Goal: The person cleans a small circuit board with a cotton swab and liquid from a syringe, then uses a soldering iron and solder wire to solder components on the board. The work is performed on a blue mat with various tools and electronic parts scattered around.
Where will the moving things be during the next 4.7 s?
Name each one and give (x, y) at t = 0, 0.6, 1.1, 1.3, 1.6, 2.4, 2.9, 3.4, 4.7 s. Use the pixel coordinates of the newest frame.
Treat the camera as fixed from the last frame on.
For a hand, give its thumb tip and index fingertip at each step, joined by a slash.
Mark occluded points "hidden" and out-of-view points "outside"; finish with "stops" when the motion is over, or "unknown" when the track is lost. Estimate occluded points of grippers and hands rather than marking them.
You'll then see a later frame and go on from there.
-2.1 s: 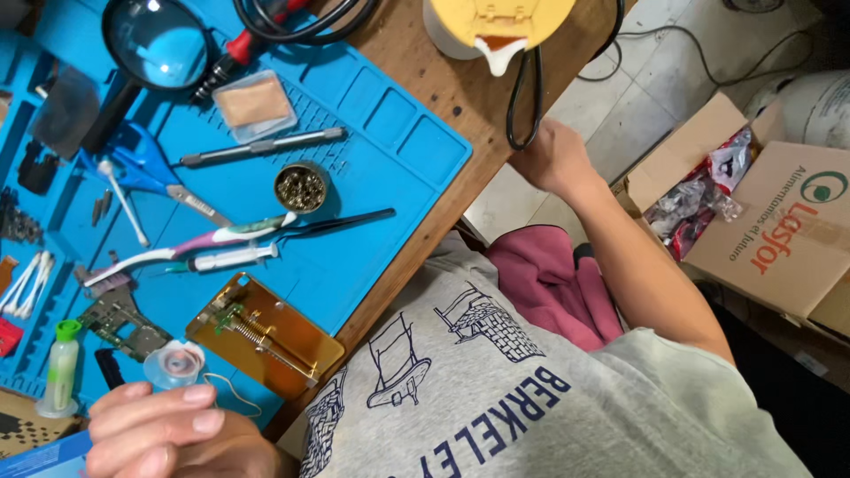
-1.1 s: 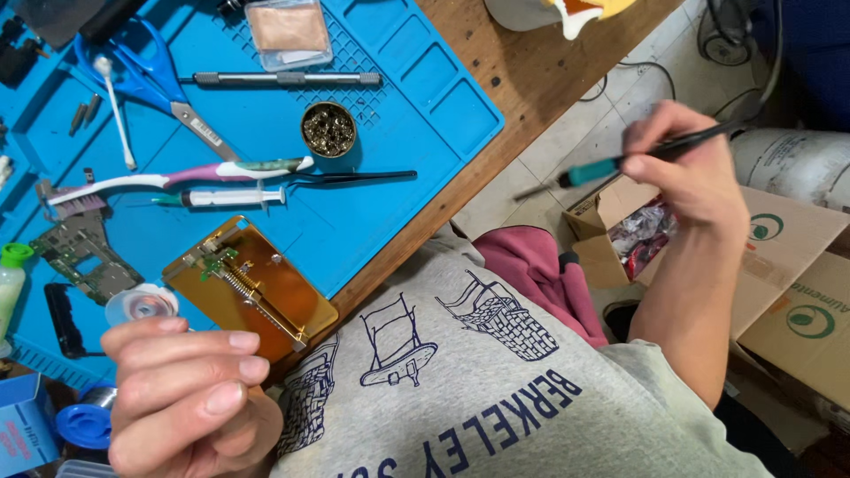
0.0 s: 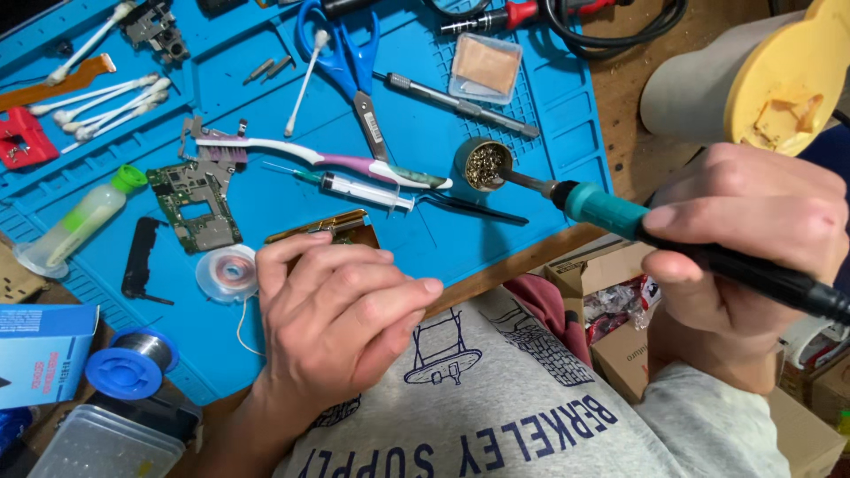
soldering iron with teal grip: (651, 227) (641, 208) (605, 246) (567, 260) (628, 177) (589, 255) (617, 233) (629, 236) (654, 213)
left hand: (421, 296)/(436, 288) (434, 293)/(444, 289) (423, 245)/(470, 194) (422, 239)/(473, 189) (417, 238)/(470, 193) (424, 239)/(469, 188) (415, 239)/(467, 194) (413, 242)/(468, 194) (418, 239)/(482, 191)
right hand: (653, 259)/(643, 224) (580, 225)/(631, 181) (554, 260)/(574, 227) (532, 279)/(544, 234) (586, 195)/(605, 148) (560, 274)/(576, 234) (575, 245)/(592, 210) (585, 248)/(600, 213) (635, 227)/(649, 189)

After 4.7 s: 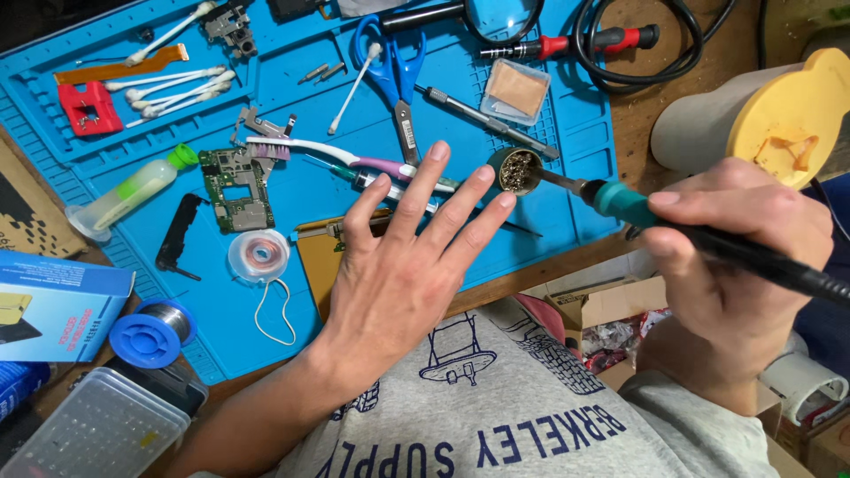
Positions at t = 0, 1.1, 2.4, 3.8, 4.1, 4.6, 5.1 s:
soldering iron with teal grip: (671, 223) (665, 221) (741, 263) hidden hidden hidden hidden
round tin of brass wool: (515, 171) (514, 170) (504, 199) (520, 180) stops
left hand: (443, 235)/(510, 194) (477, 241)/(506, 195) (481, 270)/(502, 225) (469, 361)/(471, 342) (404, 347)/(397, 352) (307, 376)/(284, 362) (333, 334)/(311, 287)
right hand: (653, 234)/(667, 202) (624, 224)/(638, 204) (781, 280)/(796, 252) (578, 245)/(595, 243) (593, 163)/(568, 144) (605, 150)/(587, 136) (572, 197)/(557, 159)

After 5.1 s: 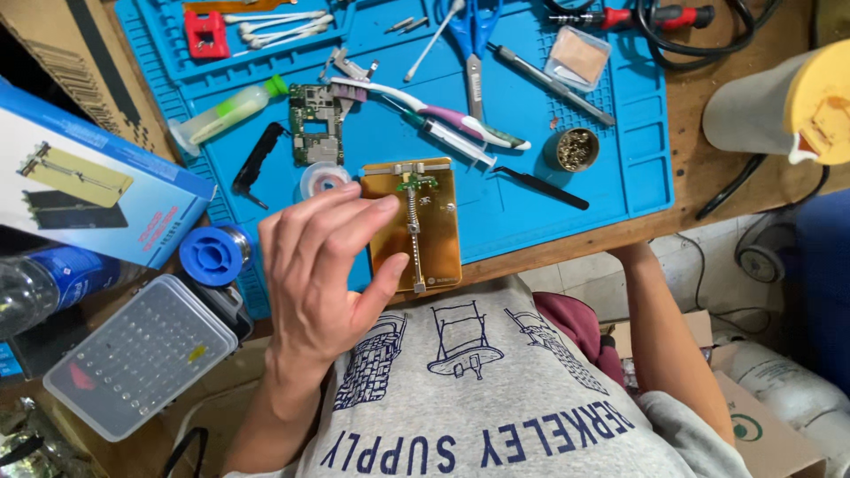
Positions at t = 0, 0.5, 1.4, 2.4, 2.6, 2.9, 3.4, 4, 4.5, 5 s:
white cotton swab: (433, 40) (433, 40) (433, 40) (433, 40) (433, 40) (433, 40) (410, 94) (448, 137) (448, 136) (429, 183)
left hand: (404, 252)/(390, 206) (396, 216)/(384, 171) (392, 195)/(383, 168) (387, 241)/(372, 235) (386, 258)/(376, 251) (387, 263)/(379, 252) (390, 277)/(394, 261) (384, 258)/(392, 244) (391, 238)/(398, 230) (404, 242)/(362, 155)
right hand: (607, 209)/(593, 173) (581, 286)/(594, 305) (534, 197)/(540, 176) (419, 140)/(439, 118) (418, 106)/(443, 87) (436, 54)/(438, 39) (390, 83)/(412, 76) (446, 122)/(454, 121) (427, 144)/(444, 136) (397, 183)/(414, 174)

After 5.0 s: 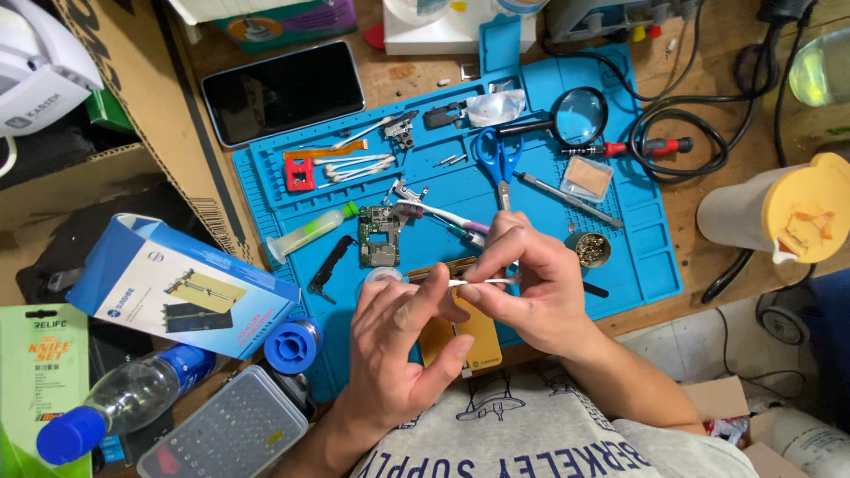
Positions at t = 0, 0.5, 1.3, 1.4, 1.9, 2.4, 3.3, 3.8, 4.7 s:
white cotton swab: (481, 281) (467, 282) (468, 329) (466, 331) (428, 179) (467, 220) (523, 280) (517, 253) (508, 268)
syringe with green cap: (312, 231) (312, 231) (312, 231) (312, 231) (312, 231) (312, 231) (442, 344) (468, 328) (453, 323)
left hand: (465, 333)/(438, 272) (463, 337)/(434, 280) (437, 339)/(436, 328) (435, 340)/(433, 334) (451, 381)/(447, 350) (464, 382)/(467, 358) (377, 366)/(441, 329) (455, 341)/(476, 311) (436, 325)/(474, 306)
right hand: (463, 289)/(475, 281) (463, 287)/(463, 280) (474, 334)/(484, 318) (472, 332)/(482, 314) (409, 205)/(408, 201) (347, 224)/(343, 198) (482, 316)/(473, 289) (499, 290)/(485, 259) (489, 276)/(488, 271)

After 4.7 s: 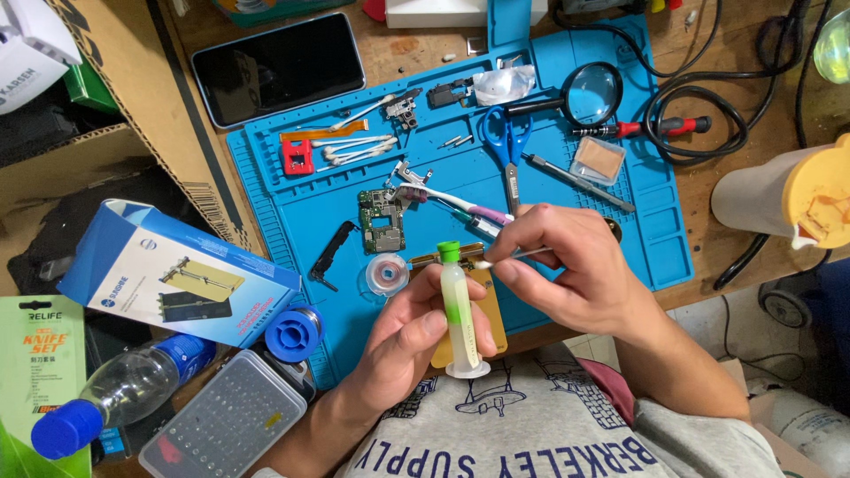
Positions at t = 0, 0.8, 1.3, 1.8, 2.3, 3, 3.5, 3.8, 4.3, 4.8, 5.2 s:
white cotton swab: (518, 255) (519, 258) (518, 262) (518, 264) (518, 266) (513, 276) (512, 281) (491, 290) (493, 295) (518, 269) (497, 271)
syringe with green cap: (458, 311) (471, 317) (472, 317) (472, 322) (472, 318) (475, 326) (468, 323) (459, 315) (449, 312) (381, 333) (372, 333)
left hand: (443, 315)/(481, 295) (457, 323)/(478, 292) (458, 333)/(471, 292) (464, 337)/(468, 294) (465, 334)/(484, 297) (481, 344)/(469, 304) (486, 347)/(460, 306) (489, 340)/(453, 304) (482, 335)/(446, 306) (410, 325)/(381, 303) (394, 317)/(372, 298)
right hand: (498, 263)/(497, 258) (502, 265)/(504, 256) (502, 270)/(507, 260) (496, 275)/(500, 263) (499, 276)/(503, 260) (494, 285)/(497, 274) (494, 288)/(497, 278) (481, 290)/(490, 283) (492, 303)/(492, 294) (507, 269)/(510, 268) (489, 273)/(492, 268)

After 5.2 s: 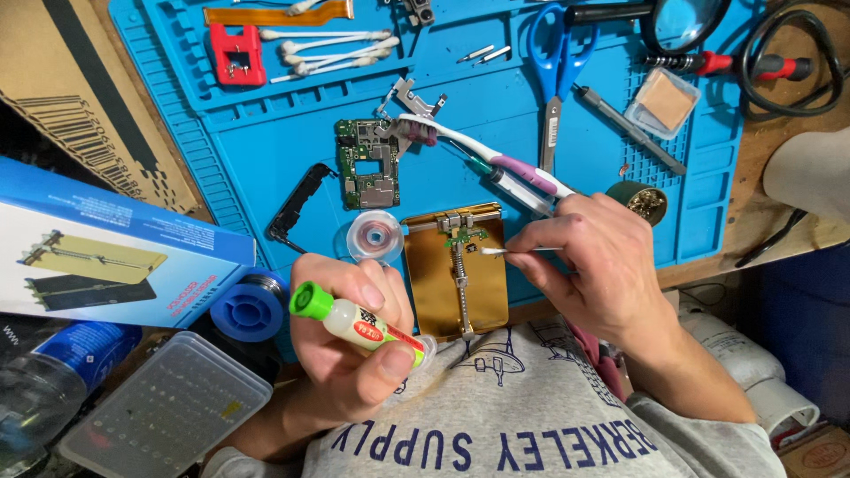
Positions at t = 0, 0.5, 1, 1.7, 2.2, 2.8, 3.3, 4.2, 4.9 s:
white cotton swab: (525, 250) (497, 246) (492, 246) (491, 244) (498, 242) (502, 241) (515, 243) (527, 247) (520, 245)
right hand: (515, 252)/(517, 244) (505, 240)/(507, 241) (502, 237)/(507, 240) (505, 238)/(503, 244) (509, 237)/(511, 245) (516, 237)/(516, 244) (531, 237)/(526, 249) (519, 239)/(523, 247) (525, 233)/(524, 247)

